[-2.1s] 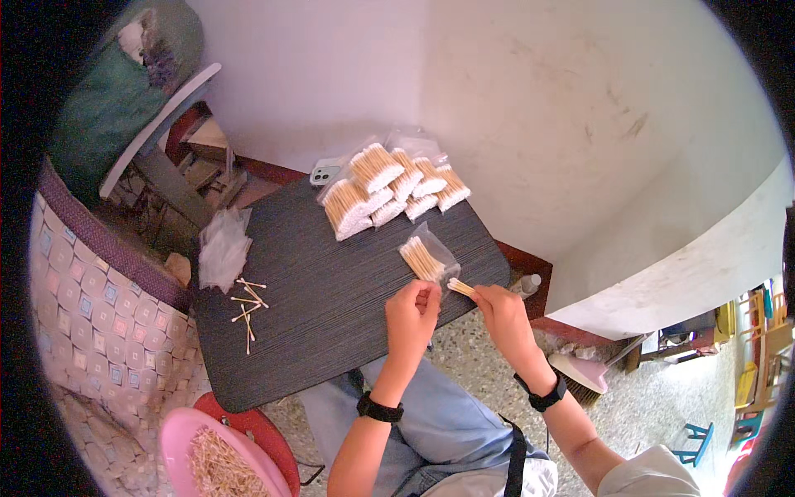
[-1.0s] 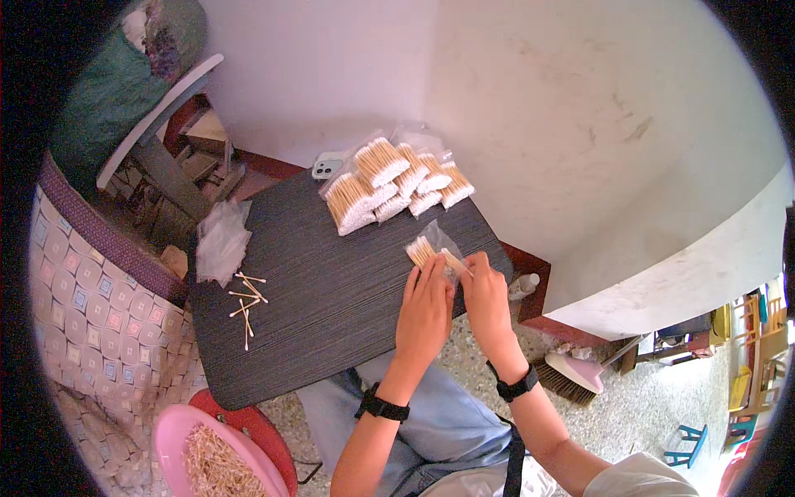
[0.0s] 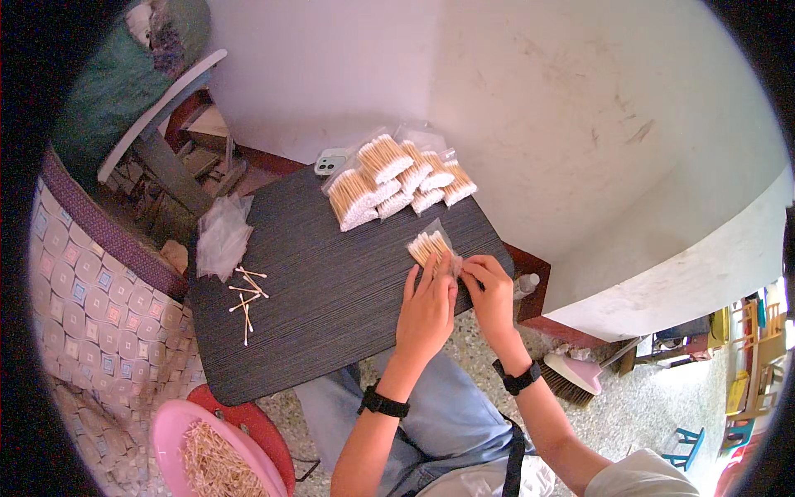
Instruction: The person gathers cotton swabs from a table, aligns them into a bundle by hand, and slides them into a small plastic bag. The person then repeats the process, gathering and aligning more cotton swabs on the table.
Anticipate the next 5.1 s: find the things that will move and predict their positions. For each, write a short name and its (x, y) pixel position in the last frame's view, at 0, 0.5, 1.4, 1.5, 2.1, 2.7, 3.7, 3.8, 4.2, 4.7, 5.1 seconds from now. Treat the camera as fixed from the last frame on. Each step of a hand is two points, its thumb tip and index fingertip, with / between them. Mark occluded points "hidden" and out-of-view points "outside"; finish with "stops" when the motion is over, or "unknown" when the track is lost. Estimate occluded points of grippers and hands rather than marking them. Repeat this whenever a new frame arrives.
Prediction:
small clear plastic bag of cotton swabs: (432, 247) (431, 247) (447, 278) (446, 278) (430, 276) (431, 277) (424, 284) (416, 276) (427, 216) stops
left hand: (453, 289)/(448, 285) (453, 290)/(448, 288) (428, 258)/(421, 243) (429, 260)/(425, 247) (411, 255)/(403, 244) (414, 261)/(422, 262) (389, 257)/(384, 247) (390, 257)/(382, 245) (371, 257)/(362, 241) (301, 297)/(260, 274) (270, 308)/(260, 280)
right hand: (464, 272)/(466, 265) (462, 261)/(465, 254) (477, 262)/(469, 257) (475, 263)/(468, 258) (440, 267)/(440, 266) (436, 266)/(438, 264) (428, 273)/(432, 271) (425, 269)/(429, 265) (430, 218)/(448, 200) (378, 282)/(371, 254) (377, 284)/(373, 263)

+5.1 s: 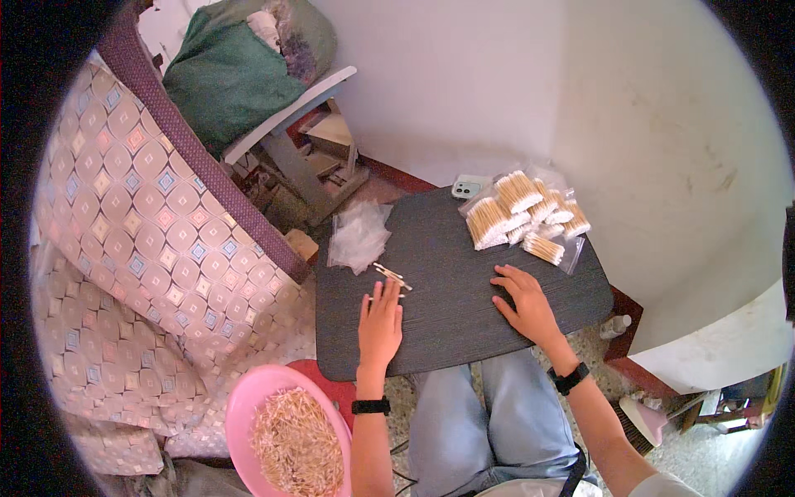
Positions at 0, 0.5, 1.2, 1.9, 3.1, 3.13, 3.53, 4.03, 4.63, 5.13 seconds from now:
bunch of loose cotton swabs: (388, 282) (416, 296) (442, 316) (457, 321) (453, 305) (454, 305) (460, 315) (452, 311) (460, 313) (453, 313)
left hand: (393, 304)/(389, 278) (413, 287)/(404, 267) (440, 314)/(418, 289) (453, 335)/(448, 307) (445, 316)/(444, 293) (444, 317)/(444, 294) (447, 322)/(454, 296) (438, 301)/(430, 279) (428, 300)/(432, 281) (432, 299)/(431, 277)
right hand: (496, 300)/(496, 281) (495, 299)/(495, 282) (496, 298)/(496, 280) (465, 352)/(461, 317) (466, 336)/(462, 309) (468, 337)/(462, 310) (468, 340)/(460, 314) (462, 307)/(454, 288) (470, 331)/(460, 307) (472, 316)/(458, 293)

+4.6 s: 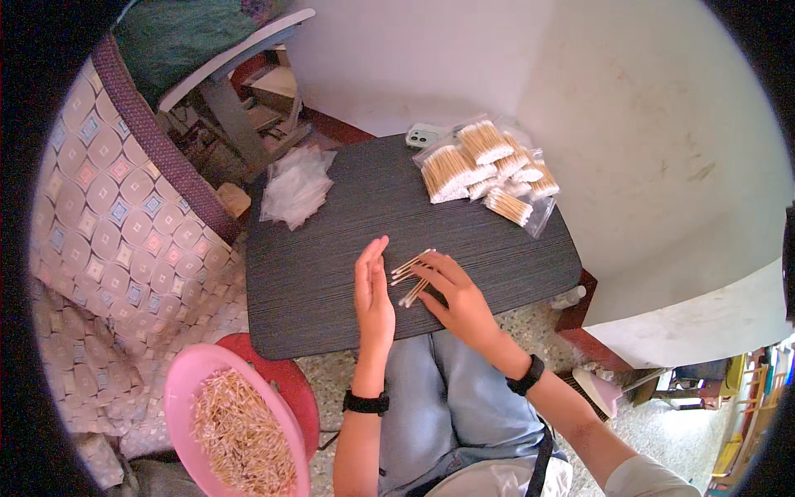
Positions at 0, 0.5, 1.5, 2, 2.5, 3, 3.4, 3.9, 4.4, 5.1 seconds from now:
right hand: (423, 298)/(412, 271) (425, 282)/(409, 254) (426, 272)/(416, 245) (416, 279)/(414, 247) (418, 277)/(414, 248) (419, 275)/(414, 247) (422, 273)/(415, 249) (432, 264)/(417, 248) (426, 269)/(417, 249) (405, 276)/(394, 254)

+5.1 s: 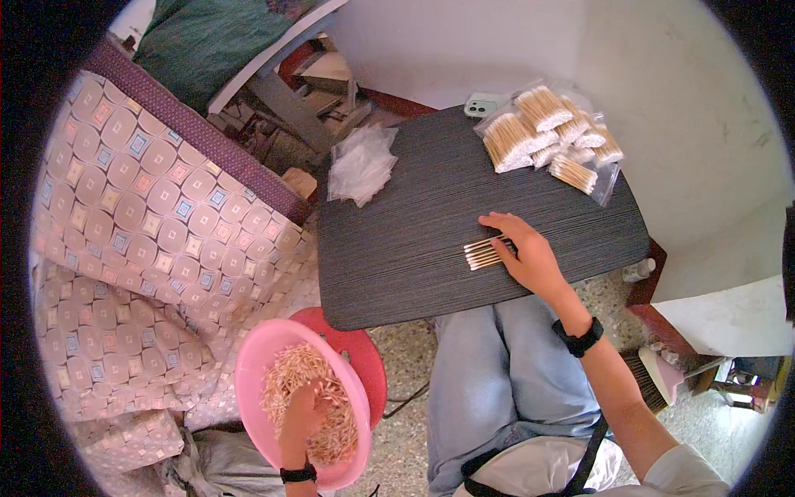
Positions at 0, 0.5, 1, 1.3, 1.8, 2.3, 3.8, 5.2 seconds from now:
bunch of loose cotton swabs: (486, 252) (486, 252) (486, 252) (486, 252) (486, 252) (486, 252) (486, 252) (510, 249)
handful of loose cotton swabs: hidden (307, 381) (288, 367) (269, 326) (430, 221) (424, 223) (411, 226) (411, 226)
left hand: (314, 408)/(306, 399) (318, 376)/(311, 393) (299, 376)/(299, 379) (289, 339)/(288, 338) (426, 229)/(426, 208) (444, 255)/(429, 214) (453, 208)/(452, 200) (499, 275)/(492, 240)
right hand: (487, 242)/(475, 220) (508, 237)/(499, 218) unknown

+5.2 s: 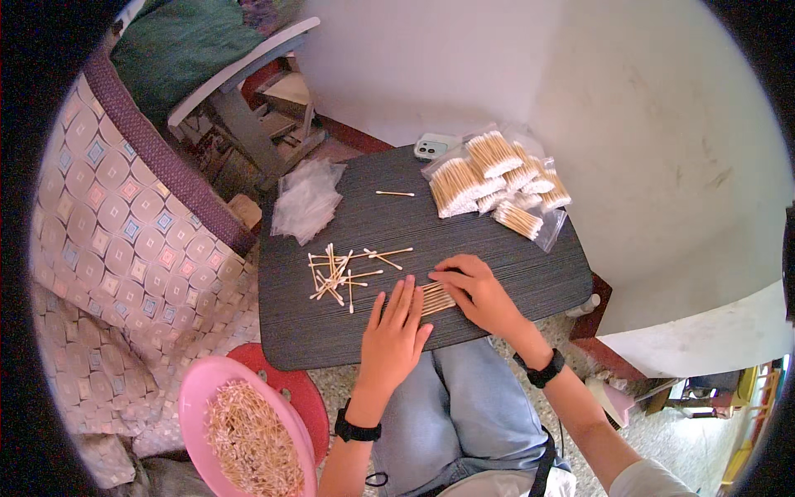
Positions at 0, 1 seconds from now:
left hand: (426, 323)/(417, 288) (409, 289)/(401, 265)
right hand: (446, 289)/(434, 275) (435, 287)/(429, 257)

